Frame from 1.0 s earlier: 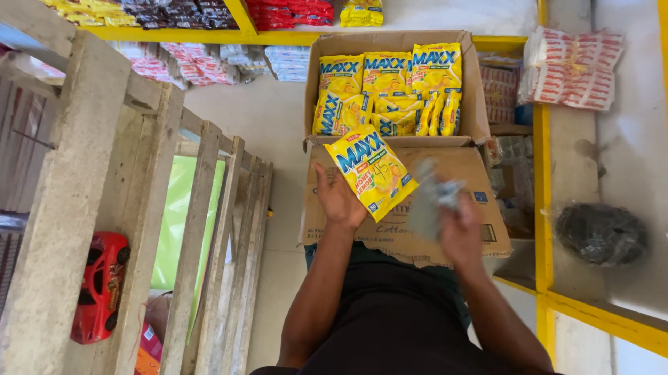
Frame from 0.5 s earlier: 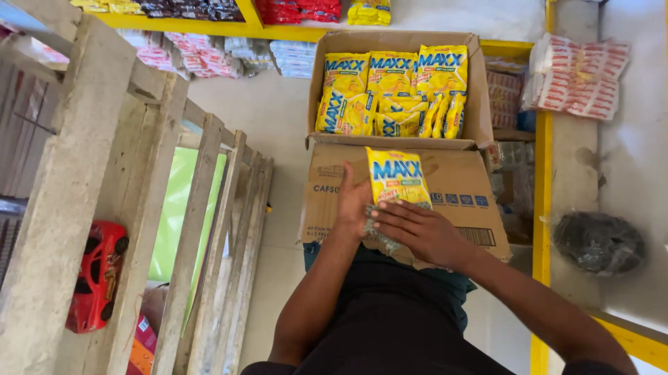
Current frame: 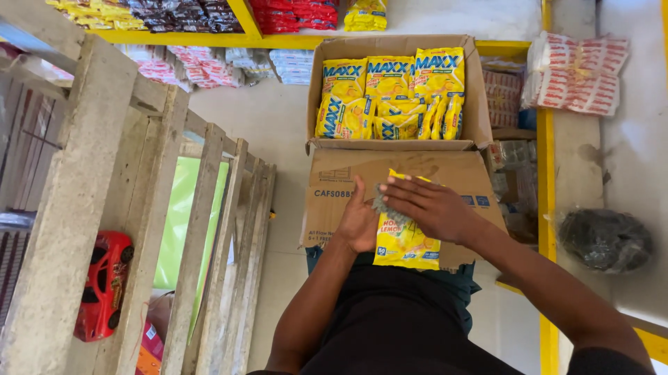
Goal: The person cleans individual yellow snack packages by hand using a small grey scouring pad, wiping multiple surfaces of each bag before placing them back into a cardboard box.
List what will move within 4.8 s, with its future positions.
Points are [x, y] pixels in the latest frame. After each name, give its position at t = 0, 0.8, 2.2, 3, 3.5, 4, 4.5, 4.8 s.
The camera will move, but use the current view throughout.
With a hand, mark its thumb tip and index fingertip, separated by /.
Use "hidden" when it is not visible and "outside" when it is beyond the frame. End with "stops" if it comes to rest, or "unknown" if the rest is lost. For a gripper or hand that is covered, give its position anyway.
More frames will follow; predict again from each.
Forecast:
yellow MAXX candy bag: [408, 221] [399, 211] [399, 204] [388, 195] [398, 205] [401, 214] [392, 181] [389, 191]
grey scouring pad: [389, 202] [427, 181] [380, 199] [398, 203] [374, 205] [409, 163] [403, 224] [394, 201]
left hand: [354, 176]/[408, 186] [334, 176]/[393, 177] [337, 171]/[387, 168] [330, 174]/[382, 171] [338, 177]/[381, 175] [340, 186]/[392, 184] [344, 176]/[380, 165] [362, 180]/[384, 174]
right hand: [413, 215]/[386, 198] [442, 203]/[425, 175] [396, 212]/[375, 187] [414, 215]/[399, 188] [393, 217]/[371, 197] [424, 178]/[412, 151] [409, 235]/[389, 213] [412, 216]/[393, 192]

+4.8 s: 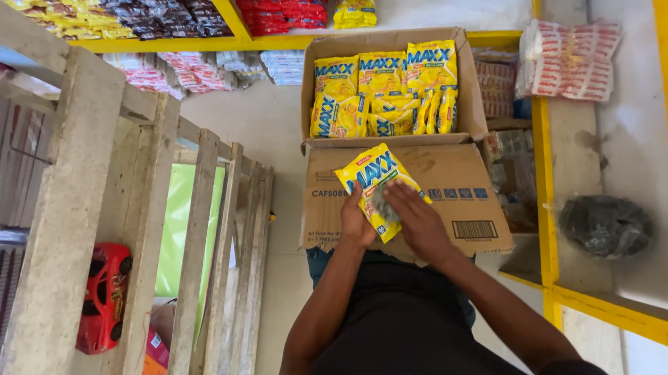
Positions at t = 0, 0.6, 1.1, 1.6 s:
grey scouring pad: [387, 202] [380, 205] [380, 164] [381, 176]
left hand: [355, 182]/[376, 175] [358, 188]/[377, 181] [353, 195]/[372, 186] [364, 197]/[376, 189]
right hand: [406, 216]/[386, 193] [396, 213]/[381, 190] [396, 177]/[378, 148] [392, 198]/[386, 163]

